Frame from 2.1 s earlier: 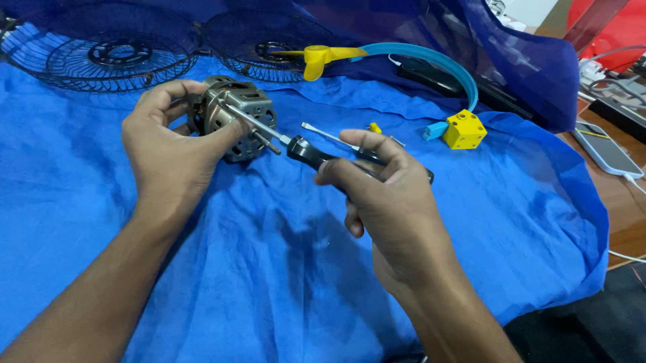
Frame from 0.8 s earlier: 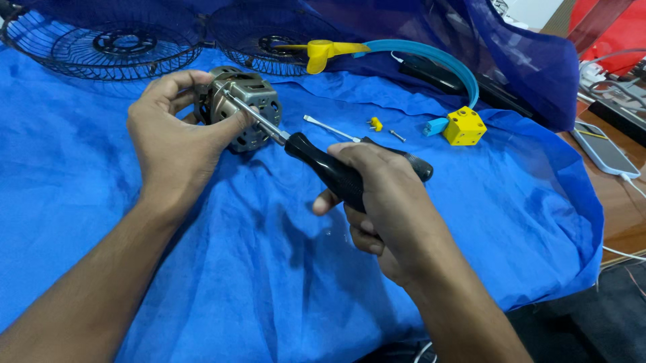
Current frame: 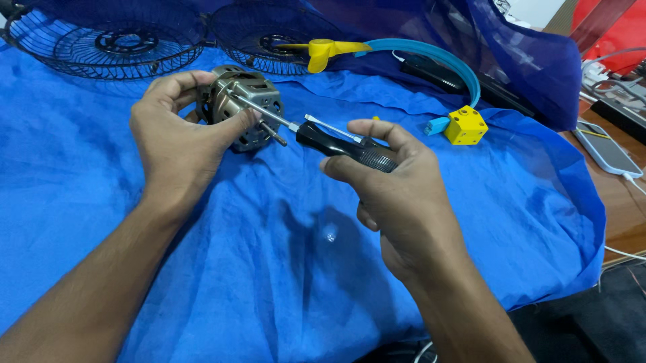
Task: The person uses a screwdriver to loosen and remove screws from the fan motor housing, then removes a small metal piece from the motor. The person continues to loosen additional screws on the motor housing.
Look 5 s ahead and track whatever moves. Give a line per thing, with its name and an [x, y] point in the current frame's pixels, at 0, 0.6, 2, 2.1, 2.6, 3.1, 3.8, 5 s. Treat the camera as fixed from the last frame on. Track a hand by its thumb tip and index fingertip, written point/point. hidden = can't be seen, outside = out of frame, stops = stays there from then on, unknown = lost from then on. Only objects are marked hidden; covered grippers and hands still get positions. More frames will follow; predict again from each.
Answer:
large black-handled screwdriver: [315, 138] [313, 144] [325, 135] [327, 137] [321, 135] [310, 146] [306, 144] [313, 153]
left hand: [252, 111]/[214, 80] [253, 112]/[215, 81] [255, 111]/[213, 79] [256, 110]/[216, 80] [255, 115]/[220, 88] [250, 117]/[220, 79] [249, 118]/[195, 61] [247, 113]/[214, 90]
right hand: [331, 160]/[348, 132] [342, 149]/[341, 149] [343, 142]/[358, 122] [342, 155]/[355, 134] [334, 173]/[344, 140] [355, 142]/[324, 176] [340, 149]/[338, 175] [353, 155]/[333, 162]

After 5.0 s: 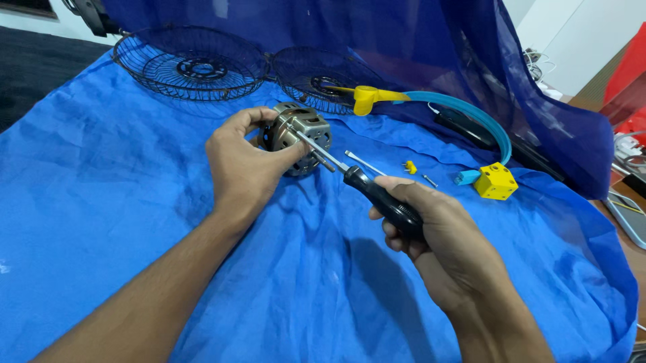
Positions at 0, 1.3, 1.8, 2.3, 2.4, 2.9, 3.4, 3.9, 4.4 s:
large black-handled screwdriver: [360, 182] [355, 173] [351, 174] [353, 176] [353, 174] [355, 171] [357, 171] [357, 167] [354, 176]
right hand: [399, 187]/[377, 192] [388, 175]/[375, 183] [374, 181]/[374, 172] [384, 178]/[382, 172] [379, 191]/[385, 174] [367, 192]/[380, 171] [368, 187]/[391, 157] [373, 200]/[394, 161] [365, 203]/[381, 176]

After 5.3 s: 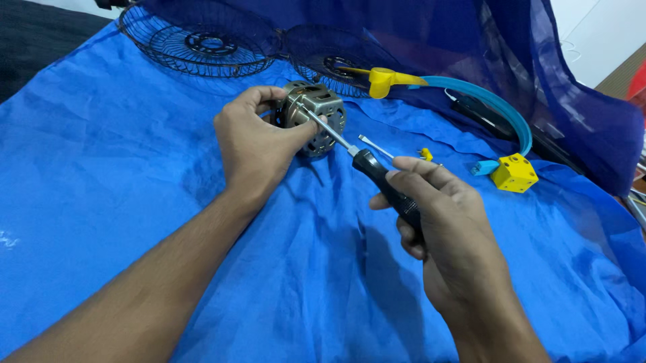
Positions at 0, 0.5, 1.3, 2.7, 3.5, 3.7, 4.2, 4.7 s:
left hand: [315, 118]/[285, 98] [315, 116]/[286, 92] [313, 116]/[283, 91] [316, 119]/[269, 77] [315, 117]/[277, 99] [309, 114]/[276, 104] [309, 115]/[279, 116] [308, 116]/[282, 119]
right hand: [399, 173]/[394, 168] [404, 182]/[418, 156] [415, 161]/[395, 161] [410, 161]/[395, 171] [385, 197]/[407, 157] [390, 189]/[403, 156] [384, 193]/[413, 156] [386, 183]/[410, 158]

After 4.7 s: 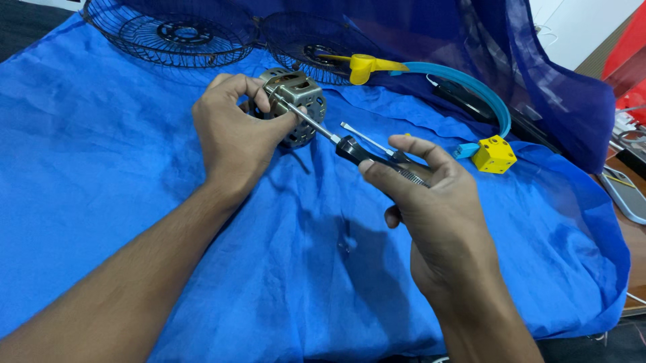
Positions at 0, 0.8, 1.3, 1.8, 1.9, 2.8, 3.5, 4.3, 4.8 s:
left hand: [291, 109]/[264, 112] [294, 112]/[267, 118] [288, 116]/[265, 119] [287, 113]/[265, 117] [286, 114]/[264, 117] [285, 117]/[262, 123] [289, 115]/[262, 125] [289, 117]/[265, 124] [292, 116]/[267, 123]
right hand: [370, 173]/[393, 148] [392, 152]/[365, 159] [397, 152]/[372, 169] [385, 152]/[373, 161] [392, 147]/[375, 159] [369, 168]/[375, 160] [385, 154]/[366, 168] [372, 166]/[397, 142] [390, 170]/[402, 154]

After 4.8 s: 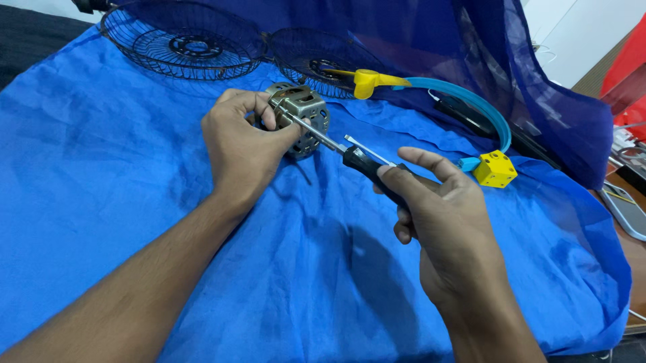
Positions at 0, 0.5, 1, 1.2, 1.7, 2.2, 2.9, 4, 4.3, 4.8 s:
metal fan motor: [297, 120] [296, 121] [296, 121] [295, 122] [294, 122] [294, 122] [293, 121] [280, 116] [291, 123] [299, 136]
large black-handled screwdriver: [358, 160] [356, 166] [352, 172] [355, 168] [350, 172] [352, 171] [387, 165] [408, 224] stops
small silver screw: hidden hidden hidden hidden hidden hidden hidden [286, 113] [301, 120] [308, 123]
left hand: [293, 124]/[269, 130] [298, 125]/[270, 132] [292, 127]/[270, 130] [293, 125]/[271, 131] [294, 127]/[270, 132] [294, 127]/[268, 132] [302, 125]/[268, 132] [298, 130]/[272, 104] [286, 103]/[281, 83] [275, 100]/[265, 90]
right hand: [389, 177]/[401, 161] [387, 176]/[384, 172] [374, 165]/[362, 175] [362, 190]/[381, 158] [365, 181]/[377, 168] [360, 178]/[383, 154] [396, 178]/[410, 154] [295, 125]/[296, 108] [308, 124]/[309, 115] [316, 127]/[316, 119]

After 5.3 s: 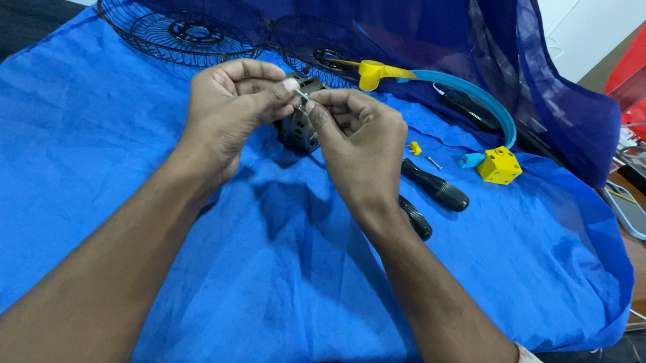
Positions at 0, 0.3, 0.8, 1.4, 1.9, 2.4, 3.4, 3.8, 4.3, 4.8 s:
small silver screw: [302, 96] [307, 95] [312, 98] [314, 94] [309, 93] [326, 99] [316, 94] stops
left hand: [290, 83]/[284, 74] [290, 82]/[284, 74] [297, 95]/[292, 83] [300, 91]/[305, 88] [303, 83]/[311, 100] [310, 103]/[314, 85] [304, 97]/[310, 80] [304, 96]/[306, 83] [306, 111]/[308, 87] [307, 106]/[307, 86]
right hand: [311, 105]/[311, 100] [316, 103]/[317, 99] [318, 104]/[321, 93] [322, 95]/[327, 85] [317, 96]/[323, 91] [368, 74]/[343, 105] [328, 90]/[325, 103] [331, 86]/[328, 97] stops

